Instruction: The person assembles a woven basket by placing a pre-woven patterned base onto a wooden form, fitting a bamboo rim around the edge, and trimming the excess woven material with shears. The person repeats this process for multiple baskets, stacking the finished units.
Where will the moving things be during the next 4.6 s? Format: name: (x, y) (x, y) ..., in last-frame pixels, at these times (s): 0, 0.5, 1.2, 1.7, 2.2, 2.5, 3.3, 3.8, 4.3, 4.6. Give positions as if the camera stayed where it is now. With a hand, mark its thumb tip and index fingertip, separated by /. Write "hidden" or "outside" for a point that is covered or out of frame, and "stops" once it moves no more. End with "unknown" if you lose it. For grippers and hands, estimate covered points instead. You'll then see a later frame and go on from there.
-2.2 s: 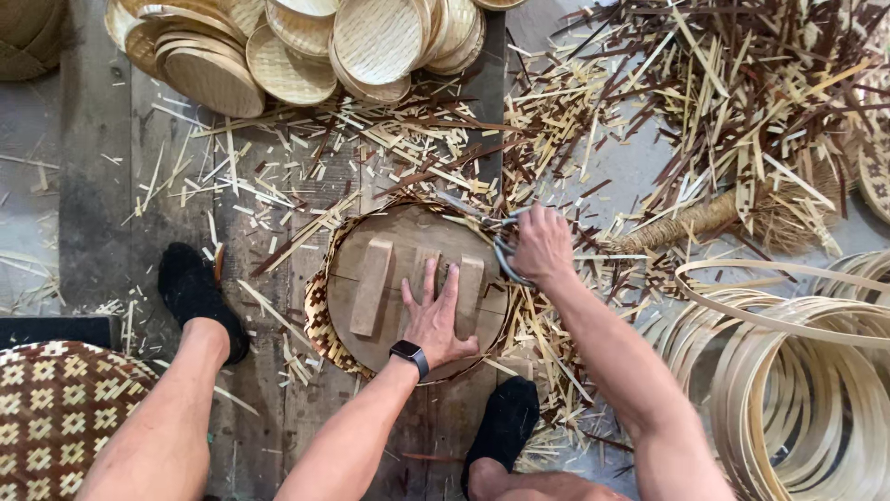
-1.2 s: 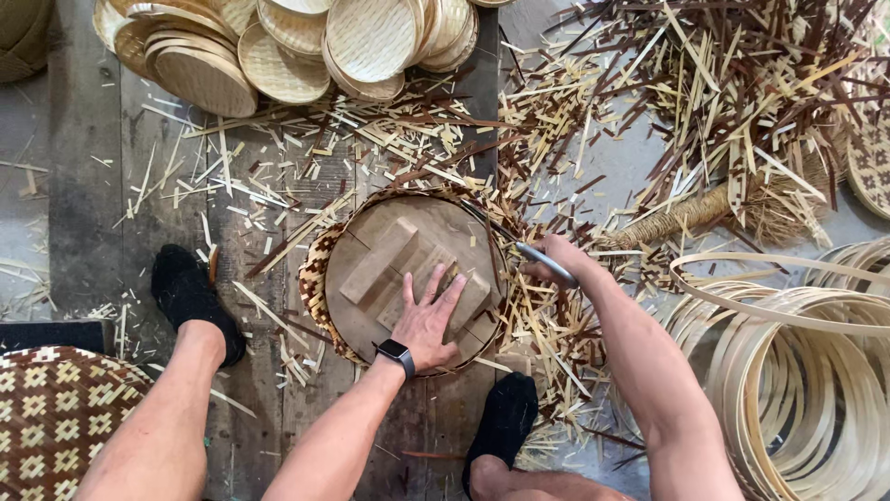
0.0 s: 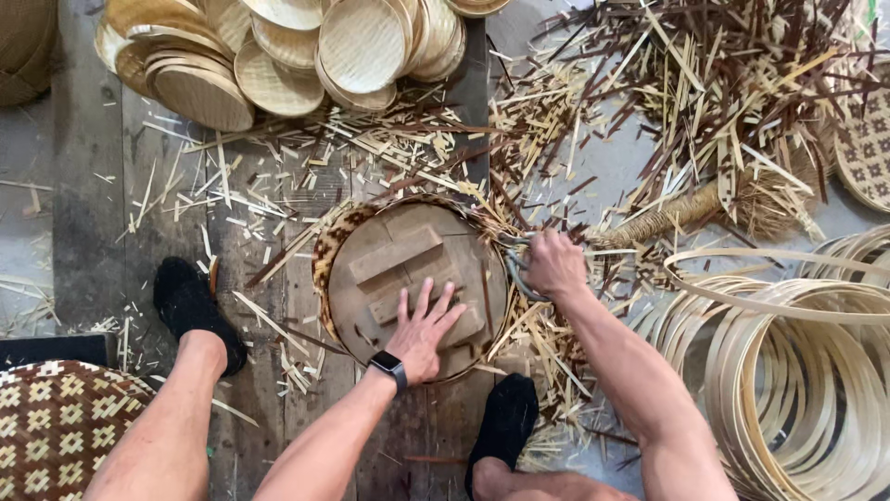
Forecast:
metal shears: (515, 246) (517, 248) (538, 269) (516, 266) (529, 266) (525, 261) (533, 263) (530, 261) (532, 259) (542, 264)
left hand: (423, 351)/(463, 303) (414, 360)/(456, 318) (449, 295)/(401, 262) (464, 254)/(379, 254) (465, 255)/(381, 252) (475, 264)/(394, 246) (487, 292)/(417, 243) (489, 309)/(428, 243) (483, 325)/(442, 250) (474, 340)/(451, 257)
right hand: (533, 250)/(545, 245) (528, 253)/(544, 249) (535, 270)/(565, 253) (507, 264)/(511, 243) (533, 283)/(551, 268) (525, 281)/(554, 267) (541, 267)/(558, 266) (528, 265)/(552, 256) (530, 261)/(550, 246) (535, 258)/(552, 245)

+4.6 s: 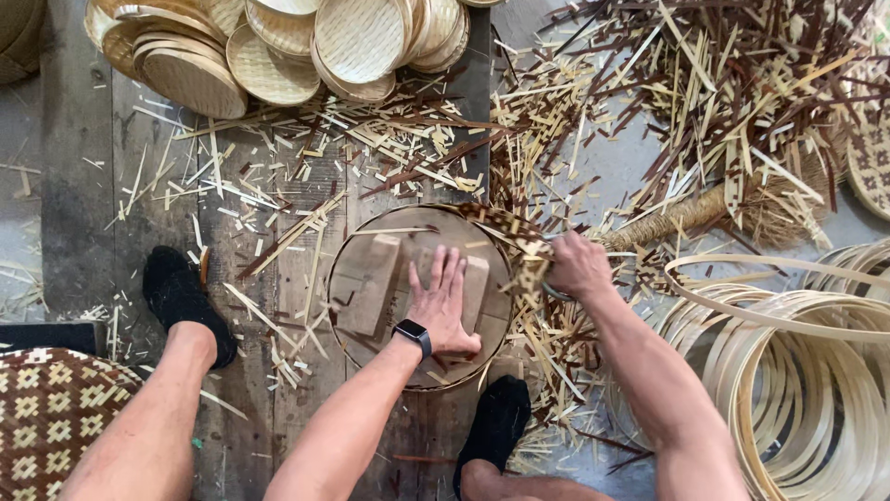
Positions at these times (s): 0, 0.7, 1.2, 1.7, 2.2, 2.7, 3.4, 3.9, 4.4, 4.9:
metal shears: (547, 267) (527, 243) (526, 240) (570, 222) stops
round wooden form: (420, 298) (421, 300) (417, 302) (426, 307) (430, 305) (418, 311) (429, 293) (431, 255) (434, 260) (475, 269)
patterned woven basket with rim: (420, 298) (421, 300) (417, 302) (426, 301) (429, 299) (420, 310) (427, 296) (430, 259) (433, 267) (451, 281)
left hand: (476, 341)/(454, 257) (464, 356)/(464, 271) (456, 365)/(470, 283) (460, 213)/(453, 211) (469, 218)/(453, 217) (362, 246)/(353, 241) (346, 297)/(341, 299) (400, 335)/(397, 333) (388, 319)/(380, 320) (390, 341)/(374, 272)
right hand: (539, 260)/(557, 247) (527, 260)/(552, 244) (543, 246)/(556, 253) (532, 274)/(543, 278) (503, 281)/(512, 289) (553, 254)/(558, 244) (510, 316)/(509, 313) (506, 297)/(508, 299) (471, 289)/(495, 265) (489, 264)/(473, 251)

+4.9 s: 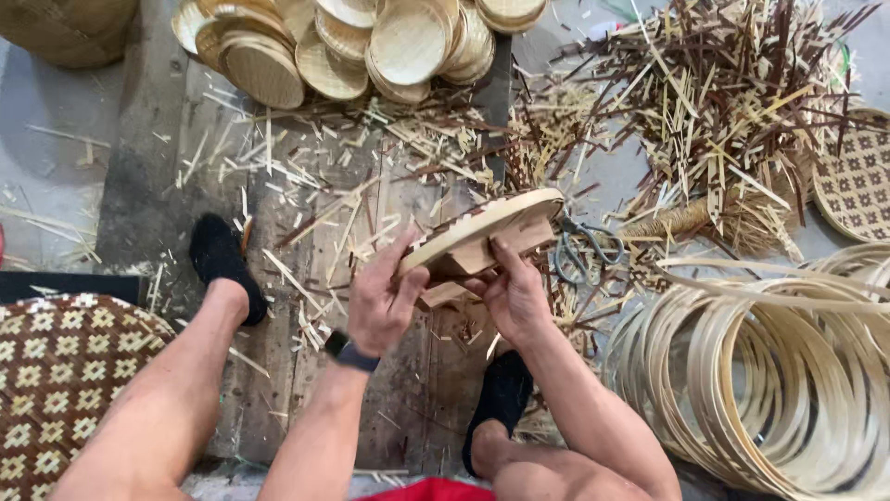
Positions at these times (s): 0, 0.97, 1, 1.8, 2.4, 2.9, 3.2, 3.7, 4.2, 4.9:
round wooden form: (489, 248) (490, 234) (495, 234) (505, 260) (440, 241) (438, 251) stops
patterned woven basket with rim: (477, 228) (358, 242) (369, 249) (400, 218) (137, 141) (161, 165) stops
stack of small pale woven trays: (259, 65) (259, 65) (259, 65) (259, 65) (259, 65) (259, 65) (243, 64) outside outside hidden
left hand: (422, 280)/(409, 233) (250, 166)/(261, 187) (270, 173)/(279, 192) (442, 304)/(451, 283) (210, 217)/(210, 193) (237, 103)/(146, 32) (246, 78)/(224, 15) outside outside (78, 7)/outside
right hand: (502, 241)/(487, 235) (519, 281)/(479, 277) (516, 286)/(480, 282) (513, 313)/(500, 317) (489, 278)/(490, 274) (245, 66)/outside (262, 68)/outside (462, 174)/(477, 156) (483, 254)/(492, 248) (463, 154)/(470, 149)

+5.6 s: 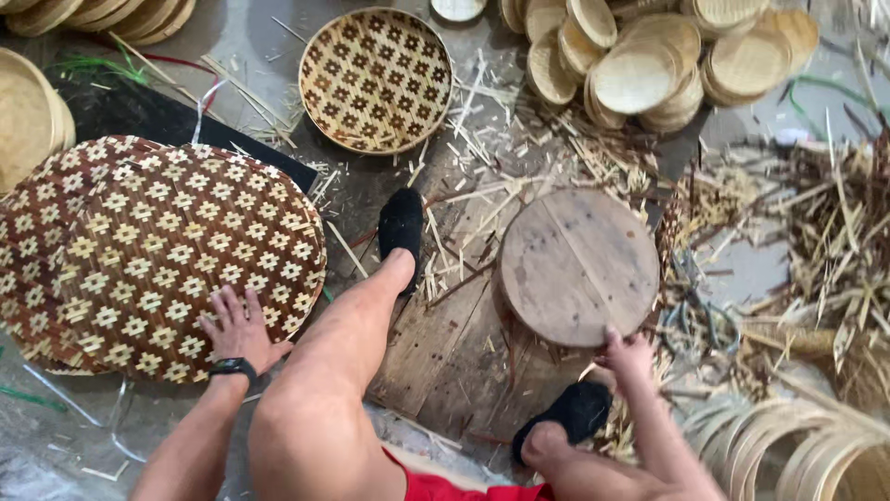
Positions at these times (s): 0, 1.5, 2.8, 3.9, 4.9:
brown patterned woven mat: (192, 262) (539, 276) (512, 278) (598, 299) (598, 299)
bamboo rim hoop: (888, 450) (888, 450) (888, 450) (677, 332) (641, 316)
left hand: (293, 343)/(248, 292) (510, 312)/(501, 284) (453, 257)/(449, 251) (745, 233)/(731, 263) (633, 233)/(620, 265)
right hand: (608, 327)/(610, 336) (608, 318)/(606, 312) (667, 334)/(684, 334) (838, 273)/(838, 289) (812, 281)/(774, 301)

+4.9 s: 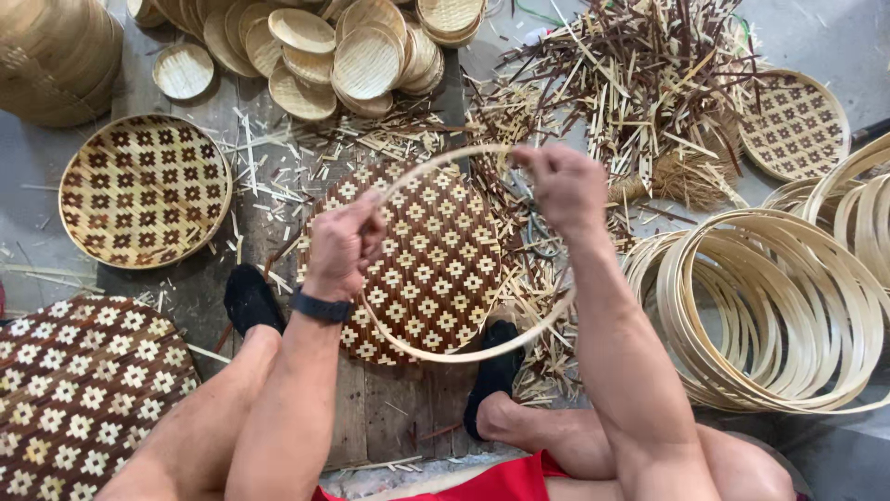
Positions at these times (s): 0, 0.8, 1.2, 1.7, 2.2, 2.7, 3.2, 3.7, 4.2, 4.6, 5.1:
bamboo rim hoop: (469, 253) (451, 235) (456, 285) (473, 305) (488, 302) (479, 303) (442, 171) (425, 225) (414, 261) (403, 217) (406, 252)
left hand: (375, 194)/(382, 225) (321, 178)/(342, 175) (393, 181)/(396, 212) (401, 203)/(392, 238) (409, 203)/(419, 234) (391, 204)/(395, 239) (468, 257)/(459, 257) (293, 185)/(318, 204) (294, 186)/(296, 212) (291, 230)/(300, 225) (324, 268)/(315, 267)
right hand: (519, 152)/(525, 181) (578, 159)/(544, 172) (478, 176)/(478, 179) (457, 201)/(462, 200) (460, 198)/(503, 207) (457, 188)/(498, 212) (541, 141)/(512, 150) (533, 169)/(509, 196) (518, 183)/(509, 210) (501, 207)/(497, 202) (485, 244)/(483, 216)

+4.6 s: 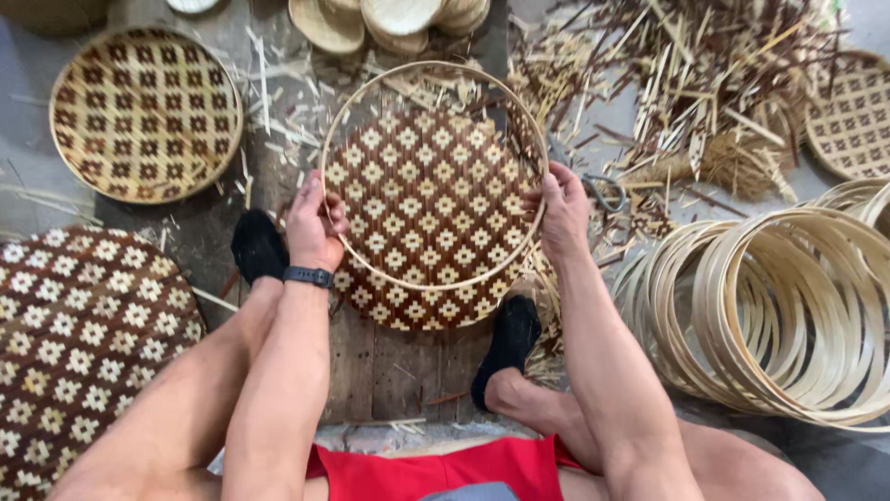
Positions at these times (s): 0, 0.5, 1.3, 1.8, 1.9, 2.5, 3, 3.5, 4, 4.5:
bamboo rim hoop: (434, 175) (430, 208) (433, 219) (438, 225) (428, 206) (434, 184) (421, 206) (422, 194) (431, 225) (431, 227)
left hand: (313, 182)/(323, 177) (345, 223)/(335, 221) (350, 235)/(341, 228) (351, 231)/(345, 223) (330, 203)/(327, 196) (299, 158)/(311, 161) (301, 190)/(311, 208) (308, 195)/(320, 188) (345, 236)/(341, 217) (347, 233)/(342, 224)
right hand: (546, 176)/(542, 170) (519, 213)/(520, 181) (516, 218)/(522, 210) (525, 219)/(532, 213) (525, 194)/(539, 183) (565, 154)/(537, 153) (540, 188)/(534, 170) (520, 202)/(526, 186) (517, 228)/(520, 215) (516, 232)/(520, 224)

